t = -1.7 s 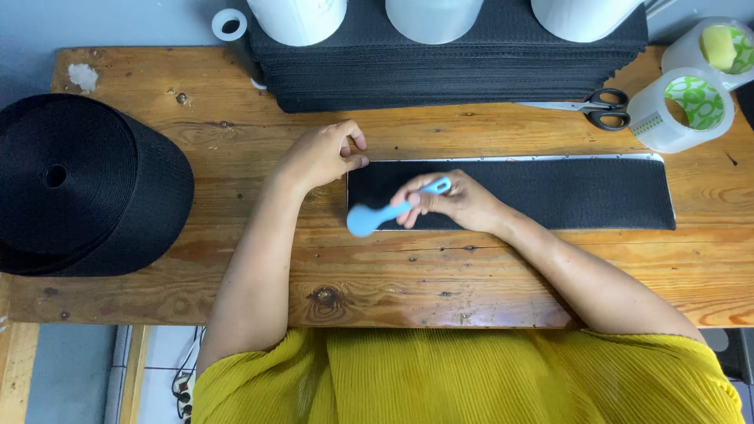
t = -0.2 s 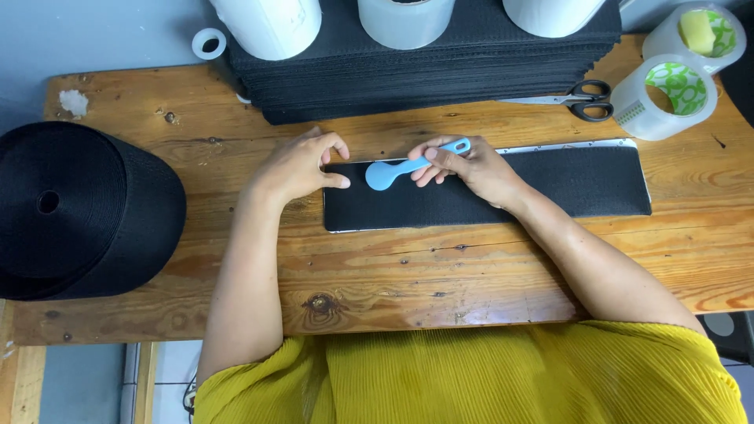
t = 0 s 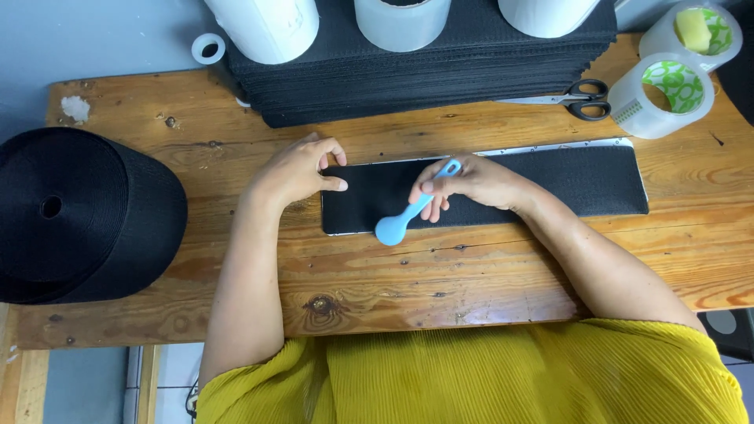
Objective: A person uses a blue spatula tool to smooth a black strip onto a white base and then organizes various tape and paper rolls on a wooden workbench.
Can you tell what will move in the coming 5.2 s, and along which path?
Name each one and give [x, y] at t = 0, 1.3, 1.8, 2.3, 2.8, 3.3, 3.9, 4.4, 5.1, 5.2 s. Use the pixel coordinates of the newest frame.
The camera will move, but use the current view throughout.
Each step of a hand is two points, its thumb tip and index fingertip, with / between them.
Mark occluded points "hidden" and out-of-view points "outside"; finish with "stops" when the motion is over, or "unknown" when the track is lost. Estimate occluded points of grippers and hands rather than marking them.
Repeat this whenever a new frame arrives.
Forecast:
light blue brush: [416, 205] [466, 172] [461, 175] [468, 166] [475, 160] [486, 148] [485, 173] [487, 165] [475, 202] [480, 185]
black fabric strip: [484, 190] [472, 191] [472, 188] [469, 188] [468, 187] [467, 187] [465, 188] [463, 184] stops
white printed base card: [489, 153] [489, 153] [469, 149] [469, 149] [471, 148] [456, 149] [477, 149] stops
left hand: [340, 189]/[341, 168] [331, 185]/[332, 164] [396, 225]/[398, 157] [392, 226]/[395, 160] [389, 226]/[394, 159] stops
right hand: [422, 188]/[412, 199] [478, 157]/[462, 165] [472, 159]/[459, 166] [481, 152]/[463, 160] [490, 145]/[471, 152] [501, 128]/[482, 136] [491, 152]/[477, 165] [495, 147]/[483, 157] [481, 188]/[468, 198] [487, 169]/[473, 179]

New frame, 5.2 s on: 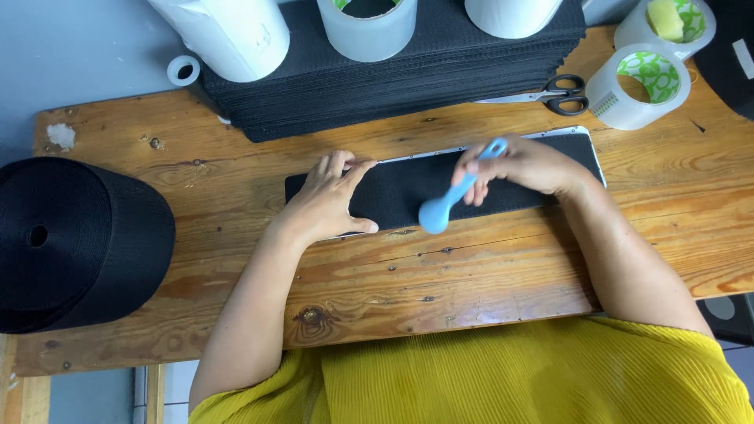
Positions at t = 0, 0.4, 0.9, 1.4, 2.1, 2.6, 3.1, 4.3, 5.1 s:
light blue brush: [461, 187] [459, 188] [465, 144] [470, 144] [462, 149] [462, 143] [458, 160] [467, 167] [476, 139]
black fabric strip: [443, 186] [442, 188] [435, 189] [429, 191] [415, 191] [413, 192] [410, 194] [401, 194] [391, 196]
white printed base card: [441, 152] [439, 156] [406, 159] [412, 157] [401, 158] [399, 159] [408, 157] [401, 158] [392, 161]
left hand: [372, 230]/[373, 166] [369, 232]/[371, 168] [396, 242]/[388, 160] [399, 236]/[390, 163] [382, 233]/[374, 163] [380, 233]/[372, 164] [379, 234]/[373, 165] [377, 238]/[370, 164] [367, 238]/[361, 164]
right hand: [465, 170]/[453, 181] [464, 168]/[456, 185] [478, 127]/[462, 132] [481, 125]/[465, 133] [473, 138]/[458, 142] [473, 127]/[456, 133] [469, 143]/[454, 153] [475, 149]/[459, 158] [486, 119]/[468, 130]

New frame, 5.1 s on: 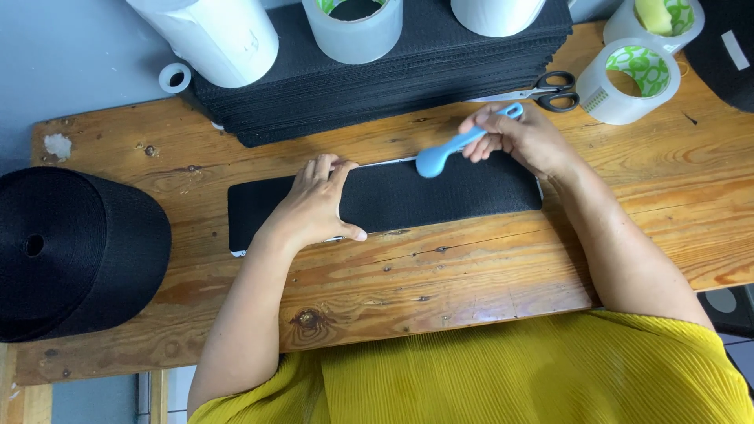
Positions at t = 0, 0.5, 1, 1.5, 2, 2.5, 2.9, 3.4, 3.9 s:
light blue brush: [467, 139] [464, 131] [457, 185] [481, 179] [498, 176] [533, 159] [519, 147] [554, 115] [527, 136]
black fabric strip: [384, 198] [373, 197] [368, 196] [360, 199] [355, 199] [354, 199] [354, 199] [366, 194] [369, 192]
left hand: [361, 240]/[354, 167] [353, 241]/[342, 168] [383, 237]/[373, 162] [370, 239]/[366, 164] [366, 240]/[362, 166] [366, 238]/[362, 162] [367, 238]/[362, 163] [383, 230]/[377, 157] [382, 228]/[377, 157]
right hand: [475, 119]/[458, 130] [476, 113]/[458, 119] [464, 164]/[449, 178] [486, 159]/[472, 172] [506, 154]/[491, 169] [541, 135]/[529, 154] [529, 129]/[513, 145] [596, 62]/[550, 111] [511, 109]/[502, 127]

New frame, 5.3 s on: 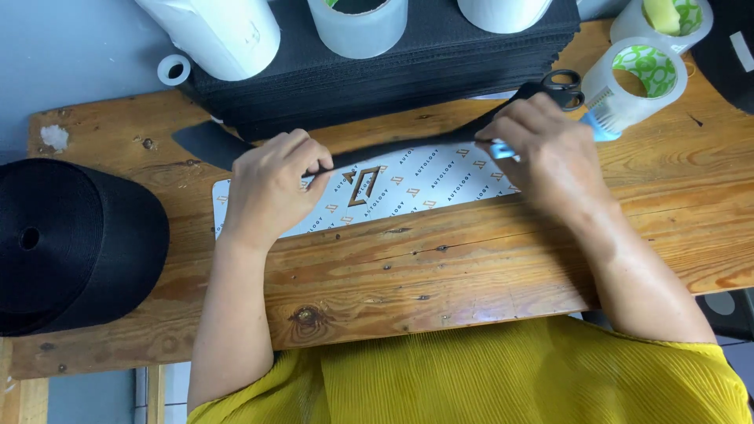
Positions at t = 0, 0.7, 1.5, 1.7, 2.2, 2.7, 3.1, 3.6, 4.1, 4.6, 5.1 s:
light blue brush: [560, 137] [537, 143] [429, 172] [434, 233] [445, 204] [493, 142] [475, 140] [455, 153] [455, 155] [477, 129] [517, 132]
black fabric strip: [371, 151] [373, 152] [366, 149] [365, 150] [370, 158] [374, 188] [374, 189] [359, 197] stops
white printed base card: [371, 188] [371, 188] [371, 188] [371, 188] [371, 188] [371, 188] [371, 188] [390, 155] [388, 157] [382, 156] [380, 155]
left hand: [320, 163]/[321, 169] [353, 171]/[360, 160] [346, 158]/[369, 160] [347, 160]/[370, 160] [352, 164]/[375, 158] [395, 225]/[401, 166] [393, 228]/[390, 158] [388, 231]/[385, 158] [397, 229]/[401, 175] stops
right hand: [474, 140]/[483, 136] [469, 153]/[467, 144] [442, 171]/[428, 172] [434, 207]/[421, 225] [469, 187]/[450, 202] [530, 131]/[509, 135] [495, 120]/[483, 126] [469, 141]/[458, 141] [470, 140]/[457, 136] [498, 105]/[485, 111] [528, 102]/[520, 113]

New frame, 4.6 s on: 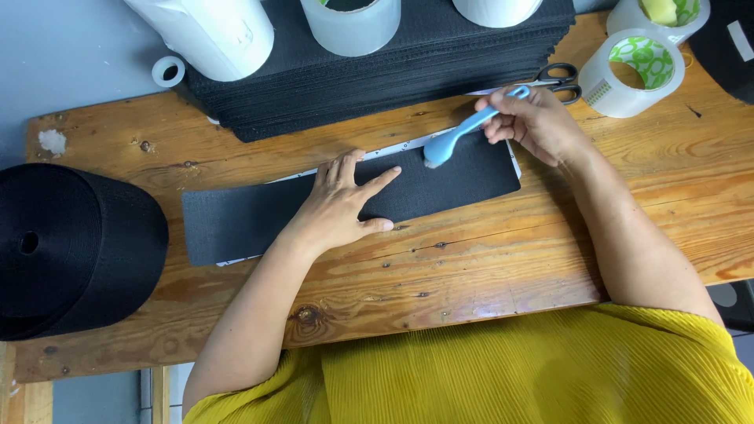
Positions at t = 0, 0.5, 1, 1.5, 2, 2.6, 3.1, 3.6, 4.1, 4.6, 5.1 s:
light blue brush: [471, 124] [511, 126] [526, 112] [530, 93] [523, 95] [502, 98] [496, 103] [503, 113] [519, 104] [486, 142] [473, 164]
right hand: [492, 99]/[479, 106] [522, 96]/[514, 107] [543, 78]/[534, 91] [552, 63]/[538, 75] [548, 64]/[533, 78] [525, 74]/[512, 82] [521, 81]/[507, 87] [524, 88]/[512, 95] [539, 78]/[527, 89] [517, 116]/[503, 119] [485, 133]/[477, 139]

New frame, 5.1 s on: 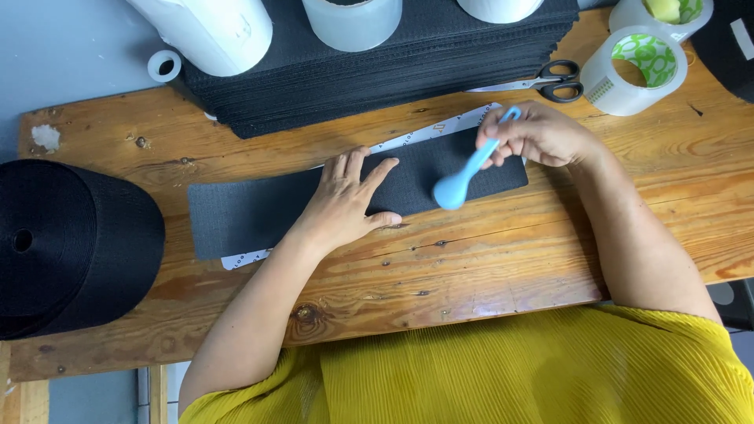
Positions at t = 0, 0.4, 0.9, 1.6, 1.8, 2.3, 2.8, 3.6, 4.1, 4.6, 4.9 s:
light blue brush: [475, 161] [476, 114] [493, 122] [473, 110] [475, 169] [466, 142] [467, 118] [467, 111] [467, 108] [462, 116] [457, 172]
black fabric strip: [359, 191] [360, 192] [362, 192] [367, 191] [369, 190] [380, 192] [387, 188] [401, 183] [416, 176] stops
white printed base card: [382, 146] [383, 144] [383, 145] [389, 144] [391, 143] [394, 146] [392, 144] [394, 145] [399, 143] [255, 227] [410, 139]
right hand: [487, 129]/[479, 136] [500, 89]/[486, 97] [510, 93]/[501, 103] [493, 99]/[485, 99] [481, 144]/[475, 144] [476, 115]/[471, 119] [486, 98]/[478, 102] [486, 93]/[477, 96] [489, 89]/[478, 92] [480, 98]/[472, 100] [467, 148]/[457, 146]

